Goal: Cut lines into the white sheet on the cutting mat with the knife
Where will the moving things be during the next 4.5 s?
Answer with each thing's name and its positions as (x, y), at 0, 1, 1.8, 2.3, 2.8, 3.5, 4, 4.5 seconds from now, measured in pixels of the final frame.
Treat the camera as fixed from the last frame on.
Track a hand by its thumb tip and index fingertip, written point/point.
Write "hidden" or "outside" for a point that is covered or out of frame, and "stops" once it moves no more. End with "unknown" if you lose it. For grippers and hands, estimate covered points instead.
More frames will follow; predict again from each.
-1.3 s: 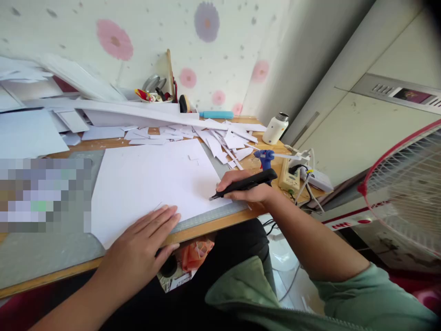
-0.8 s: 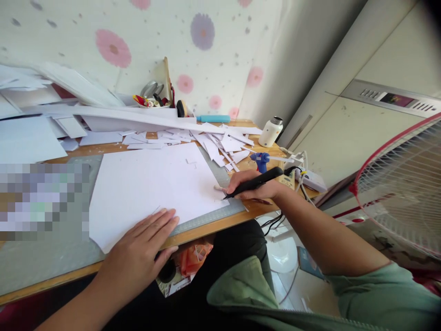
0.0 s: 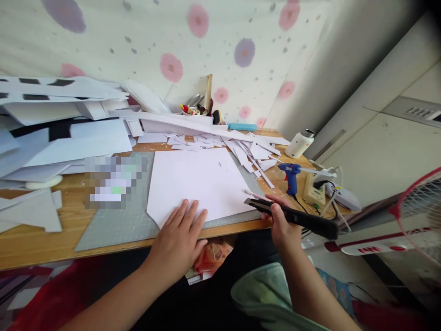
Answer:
black utility knife: (289, 215) (258, 204) (276, 211) (260, 208) (236, 201) (235, 202) (231, 208) (230, 208)
large white sheet with clipped corner: (197, 185) (192, 191) (198, 190) (188, 189) stops
left hand: (202, 235)/(206, 211) (194, 235)/(204, 222) (177, 238)/(188, 227) (190, 234)/(199, 222) (197, 232)/(200, 221) (197, 232)/(199, 222) unknown
right hand: (270, 204)/(263, 196) (234, 200)/(233, 193) (253, 200)/(251, 190) (232, 200)/(232, 193) (213, 200)/(212, 194) (211, 202)/(210, 196) (222, 193)/(219, 181) (213, 199)/(210, 187)

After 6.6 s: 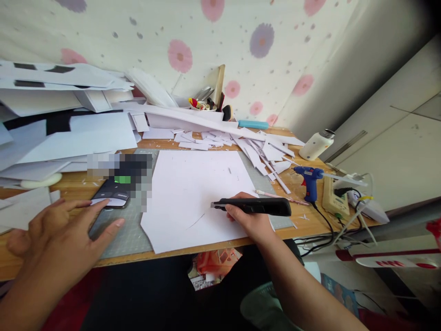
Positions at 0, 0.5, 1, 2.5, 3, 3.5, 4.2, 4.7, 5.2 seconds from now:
black utility knife: (252, 206) (251, 209) (251, 210) (275, 216) (274, 216) (283, 217) (297, 214) (311, 215) (310, 214)
right hand: (226, 207)/(229, 210) (226, 208)/(234, 215) (224, 211)/(219, 203) (254, 223)/(243, 214) (252, 222)/(243, 214) (262, 224)/(252, 218) (278, 225)/(267, 220) (292, 226)/(280, 221) (290, 225)/(280, 219)

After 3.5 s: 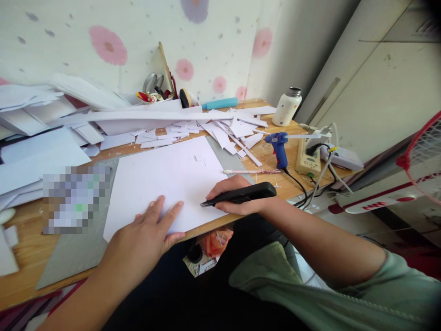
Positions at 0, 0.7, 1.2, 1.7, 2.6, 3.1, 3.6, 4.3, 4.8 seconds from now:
black utility knife: (240, 195) (254, 189) (267, 186) (267, 185) (306, 164) (225, 228) (213, 227) (228, 224) (225, 222)
left hand: (174, 228)/(177, 205) (173, 227)/(177, 204) (174, 227)/(175, 204) (173, 227)/(174, 205) (178, 228)/(176, 206) (48, 259)/(39, 247) (57, 251)/(65, 234) (57, 249)/(63, 231) (62, 248)/(62, 229)
right hand: (219, 207)/(208, 204) (235, 204)/(224, 202) (250, 202)/(237, 200) (248, 201)/(238, 197) (265, 180)/(258, 174) (204, 215)/(197, 198) (204, 213)/(194, 194) (217, 214)/(213, 196) (212, 209)/(210, 192)

